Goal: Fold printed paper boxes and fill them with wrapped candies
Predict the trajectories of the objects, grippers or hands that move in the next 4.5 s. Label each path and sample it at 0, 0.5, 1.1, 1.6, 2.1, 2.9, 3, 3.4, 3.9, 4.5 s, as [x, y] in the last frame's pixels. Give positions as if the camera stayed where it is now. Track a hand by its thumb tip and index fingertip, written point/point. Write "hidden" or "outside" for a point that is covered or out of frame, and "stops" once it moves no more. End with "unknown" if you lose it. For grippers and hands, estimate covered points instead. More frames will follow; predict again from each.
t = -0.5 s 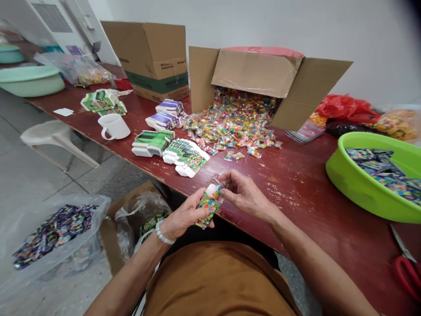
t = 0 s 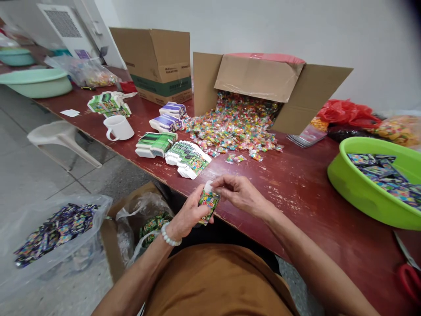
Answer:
green printed paper box: [197, 162] [197, 162] [197, 162] [197, 162] [197, 162] [197, 162] [194, 163] [200, 163] [210, 203] [215, 210]
left hand: [213, 211]/[218, 196] [208, 188]/[219, 196] [203, 181]/[217, 191] [201, 178]/[219, 179] [203, 186]/[213, 179] [146, 197]/[147, 197] [151, 196]/[151, 194] [173, 178]/[171, 170] [209, 207]/[227, 207] [223, 212]/[227, 208]
right hand: [216, 191]/[212, 191] [213, 191]/[210, 182] [210, 192]/[212, 195] [207, 190]/[210, 193] [200, 206]/[201, 194] [201, 164]/[208, 154] [200, 164]/[207, 157] [212, 156]/[216, 159] [212, 178]/[212, 178] [218, 190]/[218, 179]

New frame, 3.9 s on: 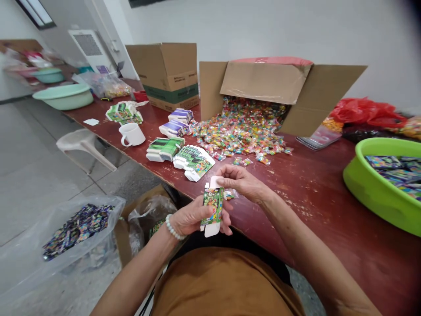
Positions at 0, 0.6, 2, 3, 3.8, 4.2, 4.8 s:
green printed paper box: [212, 206] [216, 213] [212, 197] [216, 208] [215, 206] [212, 211] [203, 235]
left hand: [213, 210]/[231, 210] [227, 215]/[232, 211] [215, 198]/[201, 180] [217, 193]/[214, 182] [212, 184]/[228, 196] [214, 188]/[224, 187] [203, 233]/[204, 222]
right hand: [217, 181]/[216, 181] [222, 194]/[223, 183] [220, 185]/[222, 179] [220, 188]/[224, 190] [218, 187]/[220, 189] [218, 200]/[215, 200] [242, 187]/[244, 182]

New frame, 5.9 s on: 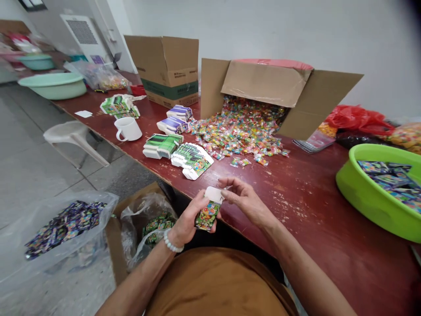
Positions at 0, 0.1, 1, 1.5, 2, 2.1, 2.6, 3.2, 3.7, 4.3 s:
green printed paper box: [208, 214] [208, 215] [206, 214] [200, 214] [197, 214] [188, 215] hidden hidden hidden hidden
green printed paper box: [200, 165] [200, 165] [200, 165] [200, 165] [200, 165] [200, 165] [200, 165] [202, 165] [202, 164] [198, 178]
left hand: [209, 198]/[217, 199] [207, 193]/[219, 201] [204, 187]/[222, 189] [206, 191]/[217, 188] [191, 191]/[206, 198] [181, 192]/[194, 197] [173, 189]/[170, 180] [195, 178]/[192, 169] [194, 176]/[192, 171] [197, 166]/[210, 176]
right hand: [221, 191]/[219, 185] [219, 197]/[217, 187] [209, 201]/[208, 201] [205, 209]/[203, 202] [195, 227]/[188, 198] [189, 234]/[183, 197] [204, 167]/[211, 159] [207, 163]/[214, 158] [211, 157]/[215, 158] [209, 164]/[212, 157]

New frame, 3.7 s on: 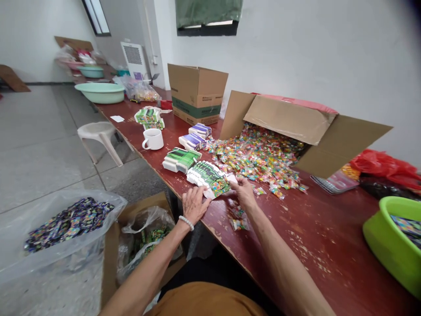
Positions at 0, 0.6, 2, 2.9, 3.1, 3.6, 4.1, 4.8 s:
green printed paper box: [220, 186] [219, 202] [217, 193] [211, 196] [206, 196] [216, 217] [219, 216] [225, 222]
green printed paper box: hidden hidden [234, 193] [226, 198] [229, 200] hidden hidden hidden
left hand: [209, 197]/[208, 191] [218, 189]/[229, 202] [223, 195]/[221, 184] [219, 191]/[219, 187] [205, 184]/[214, 191] [223, 204]/[226, 222] [230, 229]/[225, 232] [241, 233]/[234, 231]
right hand: [229, 181]/[232, 181] [230, 189]/[232, 182] [240, 186]/[243, 189] [227, 189]/[230, 184] [231, 190]/[235, 186] [220, 205]/[225, 202] [222, 213]/[225, 212] [232, 222]/[233, 187]

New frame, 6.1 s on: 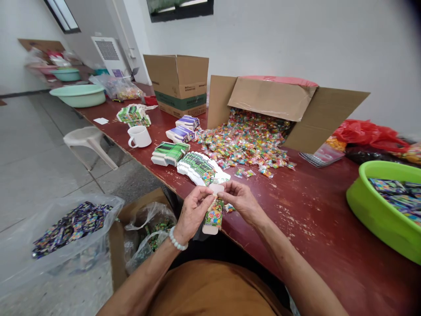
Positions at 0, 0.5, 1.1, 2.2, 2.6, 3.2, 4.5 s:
green printed paper box: [213, 212] [210, 213] [210, 212] [194, 231] [210, 220] [208, 222] [205, 213]
small wrapped candy: hidden hidden hidden [235, 193] [216, 202] hidden hidden
left hand: [215, 197]/[211, 194] [208, 189]/[219, 187] [209, 187]/[219, 185] [199, 235]/[204, 224] [214, 225]/[218, 209] [209, 202]/[218, 204] [206, 192]/[214, 189]
right hand: [216, 193]/[221, 190] [216, 196]/[219, 201] [213, 196]/[214, 200] [236, 188]/[239, 188] [217, 200]/[221, 199] [213, 206]/[212, 200] [201, 233]/[202, 199]

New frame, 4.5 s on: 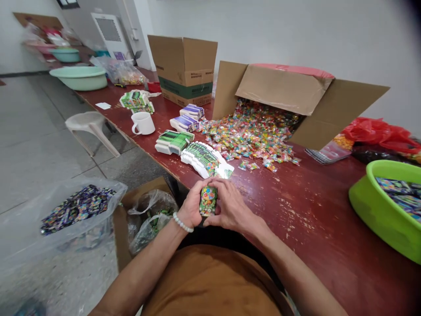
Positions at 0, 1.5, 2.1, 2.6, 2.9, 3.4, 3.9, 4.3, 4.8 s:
green printed paper box: [220, 173] [221, 176] [222, 174] [224, 172] [224, 169] [227, 171] [221, 185] stops
left hand: [211, 180]/[218, 177] [219, 192]/[217, 180] [220, 187]/[214, 179] [213, 181]/[214, 181] [221, 179]/[215, 174] [220, 179]/[215, 173] [227, 190]/[237, 187] [225, 194]/[235, 189] [229, 196]/[225, 198]
right hand: [205, 218]/[207, 186] [220, 186]/[224, 169] [220, 183]/[222, 173] [222, 174]/[233, 158] [223, 177]/[229, 164] [234, 160]/[237, 163] [228, 161]/[229, 163] [232, 165]/[233, 160] [236, 186]/[229, 182]

